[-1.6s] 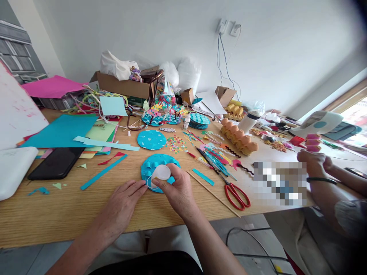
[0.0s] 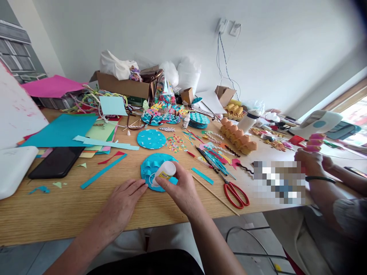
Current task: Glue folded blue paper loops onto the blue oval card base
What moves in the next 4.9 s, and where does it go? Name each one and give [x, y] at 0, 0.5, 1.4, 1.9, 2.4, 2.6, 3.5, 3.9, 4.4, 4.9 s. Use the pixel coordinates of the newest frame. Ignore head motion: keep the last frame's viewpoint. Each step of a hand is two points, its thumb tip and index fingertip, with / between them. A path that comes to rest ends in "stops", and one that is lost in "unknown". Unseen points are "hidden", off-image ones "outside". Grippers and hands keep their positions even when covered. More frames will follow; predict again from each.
small white glue bottle with yellow label: [165, 173] [160, 173] [158, 173] [157, 173] [156, 173] [155, 174] [163, 172] [158, 172] stops
right hand: [157, 177]/[161, 174] [150, 178]/[160, 178] [149, 175]/[158, 179] [149, 174]/[155, 178] [149, 174]/[156, 180] [148, 174]/[158, 181] [155, 178]/[161, 172] [150, 178]/[155, 173] [149, 178]/[155, 175] [149, 180]/[157, 177]

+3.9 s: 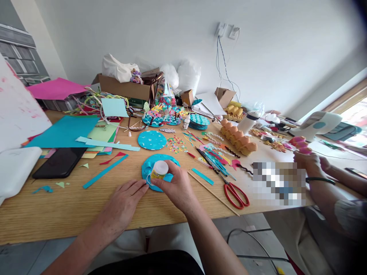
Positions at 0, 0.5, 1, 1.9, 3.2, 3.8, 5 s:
right hand: [151, 178]/[156, 173] [150, 178]/[156, 175] [150, 180]/[157, 177] [150, 177]/[157, 180] [149, 180]/[154, 176] [150, 177]/[157, 178] [147, 177]/[156, 182]

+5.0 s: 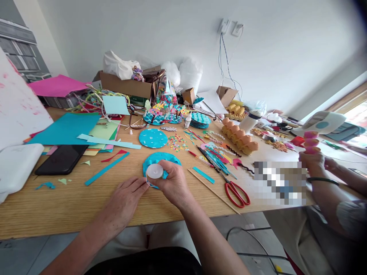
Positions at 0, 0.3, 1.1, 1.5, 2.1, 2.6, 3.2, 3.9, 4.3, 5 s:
small white glue bottle with yellow label: [154, 173] [156, 175] [164, 173] [159, 169] stops
right hand: [149, 175]/[157, 179] [150, 179]/[155, 178] [155, 180]/[160, 174] [150, 176]/[155, 172] [151, 176]/[155, 169] [155, 177]/[156, 171] [151, 176]/[154, 171] [151, 173]/[155, 171] stops

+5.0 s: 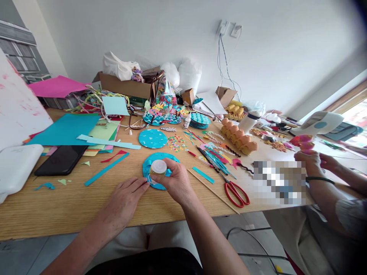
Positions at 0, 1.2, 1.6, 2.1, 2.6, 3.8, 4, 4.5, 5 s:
small white glue bottle with yellow label: [158, 170] [158, 170] [158, 170] [165, 169] [172, 169] stops
right hand: [150, 172]/[154, 173] [150, 174]/[154, 174] [150, 174]/[154, 174] [157, 175]/[161, 172] [163, 175]/[167, 169] [162, 175]/[166, 171] stops

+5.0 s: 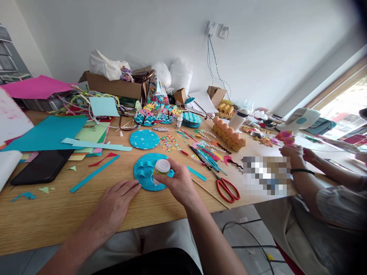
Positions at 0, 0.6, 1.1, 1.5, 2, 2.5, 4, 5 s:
small white glue bottle with yellow label: [161, 169] [161, 171] [160, 169] [162, 171] [161, 171] [170, 167] [176, 165] [174, 166]
right hand: [153, 175]/[157, 173] [153, 175]/[157, 175] [152, 176]/[158, 174] [153, 176]/[158, 174] [153, 176]/[158, 175] [161, 172]/[165, 169] [168, 171]/[172, 167] [166, 172]/[169, 169]

